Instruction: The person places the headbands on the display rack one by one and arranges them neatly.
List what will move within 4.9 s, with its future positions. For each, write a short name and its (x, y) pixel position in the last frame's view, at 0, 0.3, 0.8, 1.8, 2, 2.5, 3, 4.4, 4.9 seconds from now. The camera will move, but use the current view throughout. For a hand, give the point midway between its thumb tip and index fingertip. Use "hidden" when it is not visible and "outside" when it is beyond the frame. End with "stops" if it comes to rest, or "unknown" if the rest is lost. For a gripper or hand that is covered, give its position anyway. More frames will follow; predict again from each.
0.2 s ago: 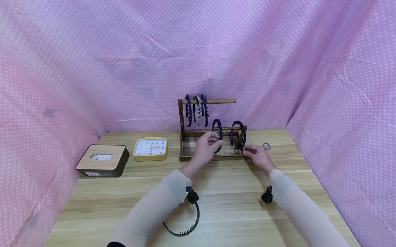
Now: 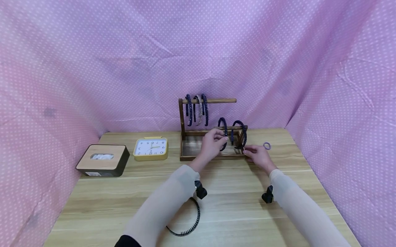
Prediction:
dark navy toothed headband: (225, 128) (231, 130) (235, 131) stops
left hand: (226, 137) (232, 138) (235, 139) (234, 138) (233, 138) (217, 144) (193, 185) (183, 238) (183, 239)

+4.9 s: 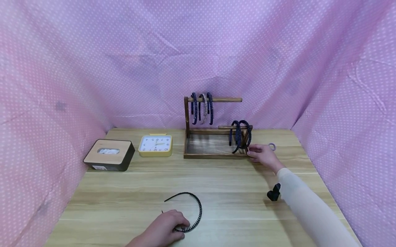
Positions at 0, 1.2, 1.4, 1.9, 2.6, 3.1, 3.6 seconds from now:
black toothed headband with pink pattern: (200, 211) (198, 196) (194, 191) (197, 167) (217, 132) (228, 129) (231, 132)
left hand: (185, 235) (184, 223) (183, 217) (193, 190) (215, 147) (226, 139) (230, 140)

